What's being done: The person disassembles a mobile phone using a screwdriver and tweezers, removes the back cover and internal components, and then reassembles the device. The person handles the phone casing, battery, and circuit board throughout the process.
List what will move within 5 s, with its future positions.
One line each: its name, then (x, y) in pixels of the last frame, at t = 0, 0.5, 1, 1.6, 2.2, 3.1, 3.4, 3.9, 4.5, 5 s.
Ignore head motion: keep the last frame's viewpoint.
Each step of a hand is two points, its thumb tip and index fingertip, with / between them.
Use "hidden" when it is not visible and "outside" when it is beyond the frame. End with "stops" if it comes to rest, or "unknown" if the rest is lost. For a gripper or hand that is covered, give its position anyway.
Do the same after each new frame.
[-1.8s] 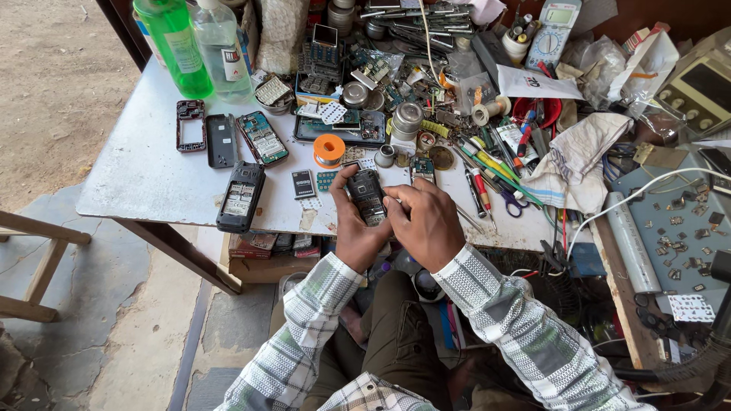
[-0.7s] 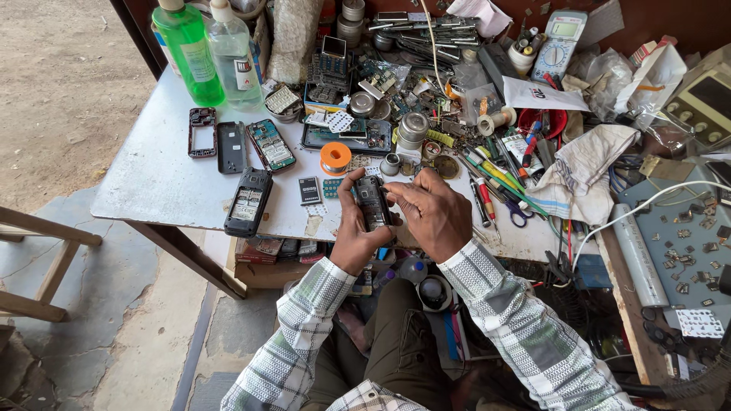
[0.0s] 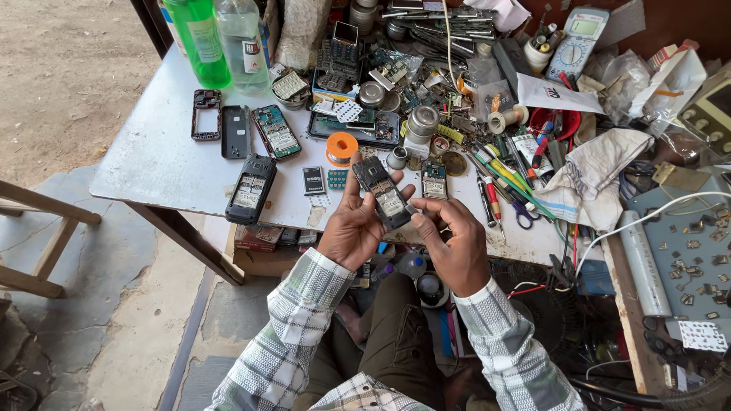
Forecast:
flat dark metal pry tool: (413, 211) (429, 234) (395, 218) hidden hidden hidden hidden hidden hidden hidden
left hand: (371, 194)/(359, 150) (375, 194)/(346, 153) (390, 202)/(356, 156) (395, 219)/(355, 156) (396, 219)/(362, 155) (396, 220)/(359, 153) (396, 215)/(359, 155) (399, 218)/(370, 153) (404, 215)/(373, 152) (394, 211)/(361, 149)
right hand: (416, 217)/(416, 206) (408, 226)/(408, 214) (403, 231)/(403, 220) (416, 219)/(414, 208) (399, 216)/(395, 202) (390, 211)/(393, 204) (393, 210)/(395, 201) (393, 200)/(395, 186) (395, 199)/(398, 189) (402, 222)/(417, 194)

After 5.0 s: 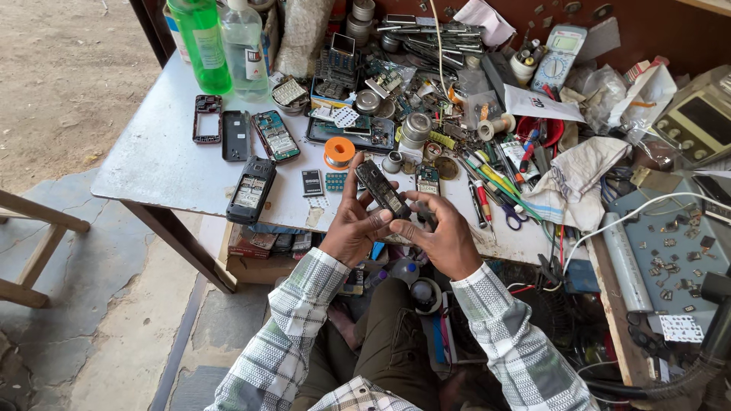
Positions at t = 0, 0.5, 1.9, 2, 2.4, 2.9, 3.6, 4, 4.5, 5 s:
phone front housing with screen: (383, 192) (384, 194) (370, 197) (363, 198) (334, 207) (350, 209) (366, 231) (365, 231) (374, 225) (379, 215)
black phone back frame: (384, 191) (384, 192) (409, 176) (408, 181) (406, 201) (388, 219) (388, 219) (388, 219) (388, 219) hidden
green phone circuit board: hidden hidden (370, 196) (363, 197) (334, 206) (350, 209) (366, 231) (365, 231) (374, 225) (379, 215)
metal tweezers: (462, 220) (462, 220) (462, 220) (462, 220) (462, 220) (462, 220) (462, 220) (455, 215) (482, 205) (400, 198)
left hand: (389, 214)/(357, 155) (384, 212)/(358, 156) (366, 209)/(352, 163) (358, 211)/(343, 166) (326, 218)/(320, 175) (338, 222)/(335, 178) (354, 241)/(360, 201) (354, 240)/(355, 199) (364, 233)/(356, 196) (382, 223)/(368, 185)
right hand: (397, 225)/(411, 198) (398, 225)/(406, 205) (445, 188)/(422, 192) (442, 189)/(423, 196) (439, 199)/(434, 208) (429, 197)/(435, 190) (470, 218)/(475, 210) (462, 230)/(467, 214) (468, 215)/(471, 206) (387, 223)/(388, 211)

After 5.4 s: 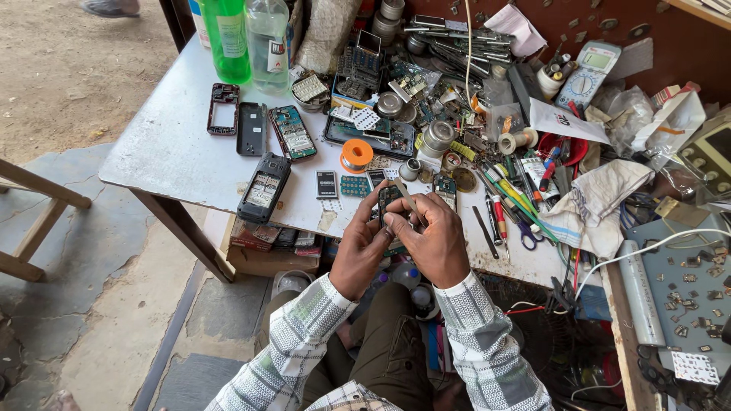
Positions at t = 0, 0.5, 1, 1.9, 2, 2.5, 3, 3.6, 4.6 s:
phone front housing with screen: (391, 208) (392, 209) (393, 208) (392, 216) (393, 217) (397, 224) (400, 222) (398, 223) (381, 217)
green phone circuit board: (391, 205) (392, 206) (393, 205) (392, 216) (393, 217) (399, 224) (401, 222) (402, 223) (451, 206)
metal tweezers: (410, 202) (412, 201) (408, 199) (438, 220) (432, 214) (404, 201) (405, 203) (404, 199) hidden
left hand: (395, 226)/(384, 181) (395, 226)/(386, 181) (394, 230)/(385, 182) (376, 217)/(377, 177) (377, 216)/(379, 177) (386, 221)/(383, 181) (388, 221)/(384, 182) (389, 218)/(382, 178) (377, 218)/(354, 173)
right hand: (388, 218)/(394, 208) (390, 217)/(396, 208) (388, 214)/(398, 206) (413, 231)/(417, 210) (410, 226)/(414, 206) (398, 211)/(402, 198) (411, 208)/(410, 193) (418, 209)/(413, 193) (447, 191)/(445, 181)

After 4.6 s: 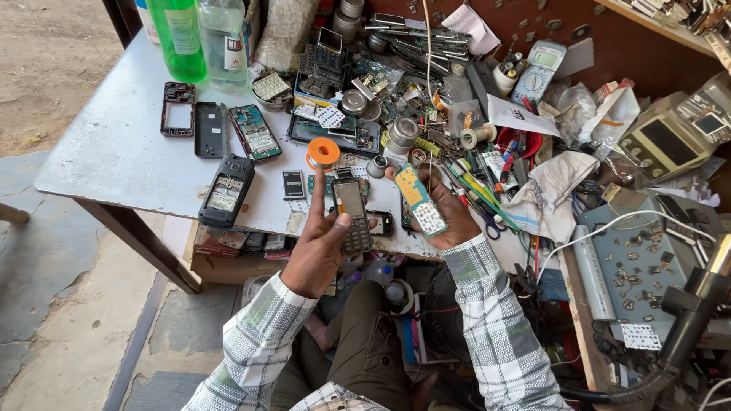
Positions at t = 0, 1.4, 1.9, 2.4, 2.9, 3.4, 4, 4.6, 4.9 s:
phone front housing with screen: (351, 216) (326, 218) (316, 231) (318, 234) (317, 235) (316, 233) (315, 233) (306, 235) (285, 229)
green phone circuit board: (419, 201) (369, 226) (442, 204) (423, 197) (414, 194) stops
grey rubber keypad: (356, 235) hidden (322, 253) (324, 254) (323, 254) (322, 253) (321, 251) (313, 255) (293, 250)
metal tweezers: hidden hidden (464, 225) (448, 215) (432, 215) (432, 217) (495, 215) (496, 240) (497, 240)
left hand: (347, 217)/(322, 173) (342, 234)/(350, 234) (325, 245)/(298, 189) (321, 256)/(283, 191) (323, 255)/(283, 191) (323, 254)/(282, 190) (320, 252)/(281, 191) (310, 251)/(280, 197) (290, 246)/(257, 193)
right hand: (414, 187)/(412, 177) (361, 269)/(375, 247) (429, 234)/(453, 221) (415, 227)/(442, 215) (405, 226)/(436, 213) (404, 227)/(438, 211) (475, 222)/(486, 219) (501, 258)/(505, 250) (479, 237)/(485, 223)

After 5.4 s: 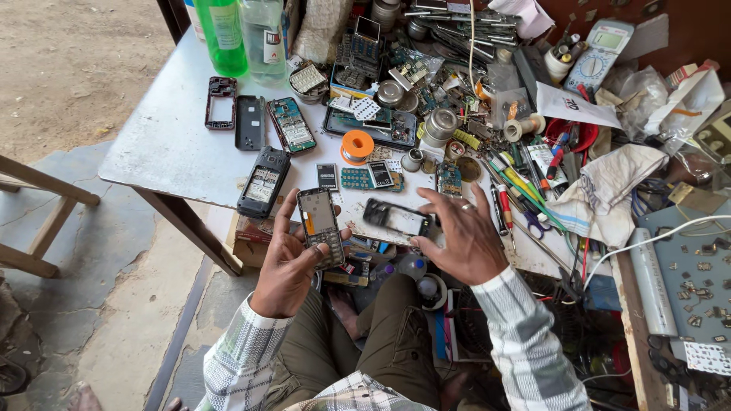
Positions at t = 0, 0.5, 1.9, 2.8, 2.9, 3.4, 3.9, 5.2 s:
phone front housing with screen: (321, 228) (349, 229) (396, 236) (515, 222) (496, 222) (493, 224) (505, 202) (412, 301)
black phone back frame: (397, 219) (424, 191) (417, 197) stops
grey rubber keypad: (327, 248) (355, 249) (395, 258) hidden hidden hidden (469, 241) (467, 243)
left hand: (325, 246)/(295, 189) (351, 248)/(335, 194) (388, 246)/(391, 204) (360, 234)/(335, 179) (361, 236)/(338, 181) (360, 237)/(341, 184) (386, 251)/(378, 204) (409, 293)/(402, 245)
right hand: (417, 239)/(427, 186) (406, 214)/(453, 190) (410, 241)/(415, 225) (504, 215)/(520, 212) (490, 224)/(503, 220) (496, 226)/(506, 221) (513, 196)/(524, 199) (468, 268)/(478, 251)

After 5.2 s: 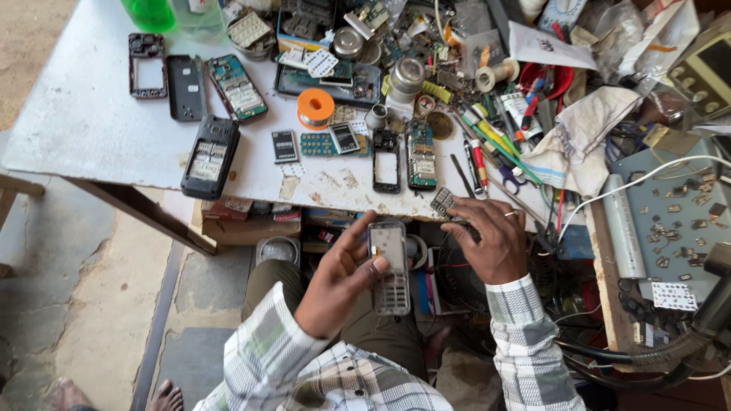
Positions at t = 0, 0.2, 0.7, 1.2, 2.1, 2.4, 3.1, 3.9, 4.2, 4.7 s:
phone front housing with screen: (389, 268) (382, 265) (378, 254) (374, 252) (372, 254) (371, 254) (361, 271) (362, 273) (361, 272) (379, 287)
grey rubber keypad: (443, 203) (444, 204) (398, 272) (379, 273) (376, 274) (375, 273) (365, 294) (365, 297) (364, 295) (396, 292)
left hand: (385, 261)/(375, 211) (377, 259)/(368, 215) (363, 248)/(359, 208) (360, 246)/(351, 205) (362, 278)/(340, 209) (366, 288)/(336, 214) (340, 272)/(339, 259) (335, 268)/(337, 256) (336, 267)/(335, 251) (361, 289)/(362, 245)
right hand: (445, 228)/(454, 211) (451, 227)/(458, 216) (419, 261)/(415, 252) (402, 257)/(418, 231) (385, 277)/(387, 265) (387, 276)/(388, 271) (375, 289)/(380, 284) (373, 290)/(380, 286) (374, 288)/(379, 284) (389, 277)/(393, 270)

